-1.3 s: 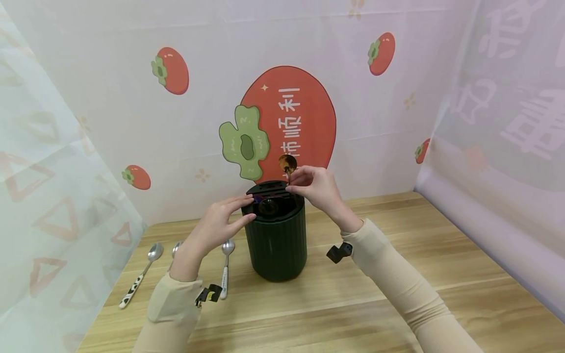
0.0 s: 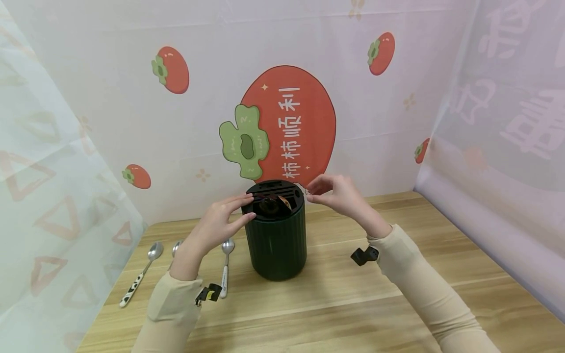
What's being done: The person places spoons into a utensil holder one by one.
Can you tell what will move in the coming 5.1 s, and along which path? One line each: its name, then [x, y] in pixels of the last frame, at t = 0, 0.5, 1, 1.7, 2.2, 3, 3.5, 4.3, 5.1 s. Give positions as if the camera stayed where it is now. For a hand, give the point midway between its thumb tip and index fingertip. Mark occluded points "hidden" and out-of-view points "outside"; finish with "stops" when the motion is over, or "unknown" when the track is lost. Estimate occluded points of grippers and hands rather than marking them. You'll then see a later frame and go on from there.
right hand: [308, 195] [304, 204] [295, 207] stops

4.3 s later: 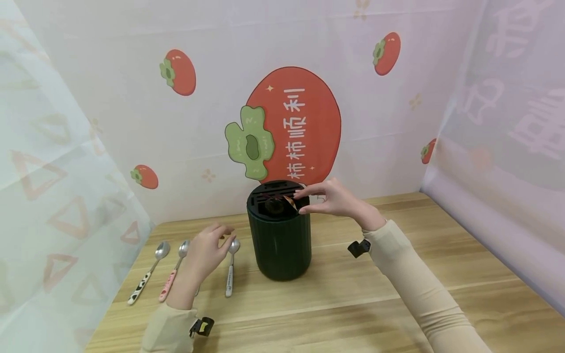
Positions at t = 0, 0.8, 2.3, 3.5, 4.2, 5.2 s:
left hand: [232, 235] [228, 250] [231, 265] [228, 266] [231, 264] [234, 255]

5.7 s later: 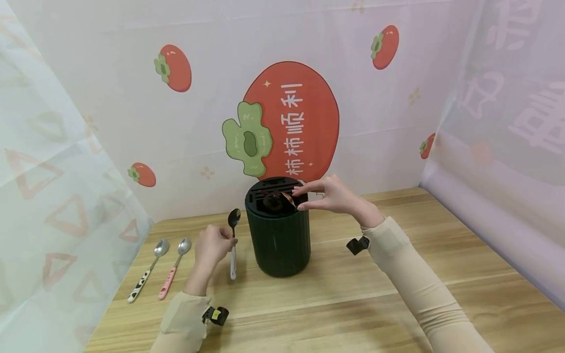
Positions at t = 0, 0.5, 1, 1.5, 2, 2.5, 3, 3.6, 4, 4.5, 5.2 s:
white-handled spoon: [233, 244] [234, 234] [231, 224] [231, 217] [229, 206] [226, 193] [226, 183] [232, 175] [240, 173] [246, 177] [249, 182]
left hand: [233, 243] [232, 234] [230, 223] [230, 216] [227, 205] [225, 192] [226, 183] [231, 173] [239, 172] [246, 177] [249, 181]

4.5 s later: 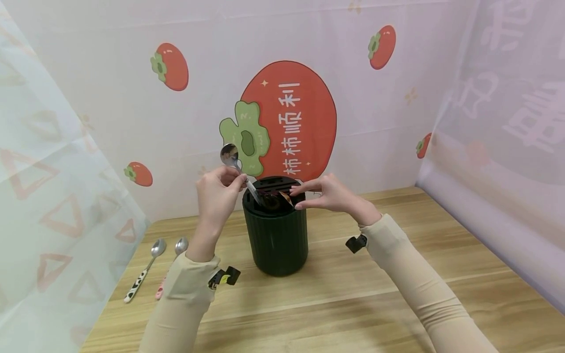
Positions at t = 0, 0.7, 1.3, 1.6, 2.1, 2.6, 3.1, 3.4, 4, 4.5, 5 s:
white-handled spoon: [244, 176] [247, 182] [250, 185] [255, 190] [259, 192] hidden hidden hidden hidden hidden hidden
left hand: [243, 176] [247, 180] [249, 184] [253, 187] [256, 190] [251, 188] [234, 193] [227, 200] [219, 216] [214, 230] [207, 243]

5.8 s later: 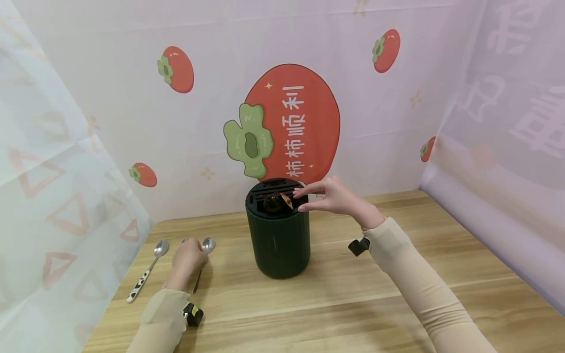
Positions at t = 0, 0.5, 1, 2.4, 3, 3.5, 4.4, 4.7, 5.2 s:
plain steel spoon: [200, 268] [201, 267] [201, 267] [205, 263] [207, 260] [210, 255] [216, 243] [218, 238] [221, 232]
left hand: [199, 261] [201, 261] [202, 260] [203, 259] [204, 257] [206, 252] [214, 241] [217, 237] [219, 230]

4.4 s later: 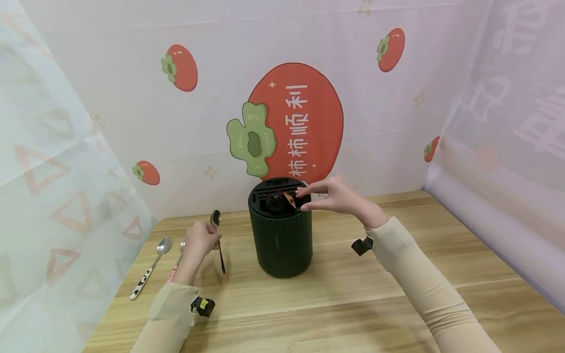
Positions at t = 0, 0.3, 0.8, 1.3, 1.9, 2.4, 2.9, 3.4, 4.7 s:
plain steel spoon: [219, 242] [221, 237] [224, 231] [226, 226] [231, 217] [234, 210] [236, 202] [237, 195] [248, 178]
left hand: [217, 240] [219, 236] [222, 229] [225, 224] [230, 214] [233, 205] [235, 198] [237, 191] [247, 172]

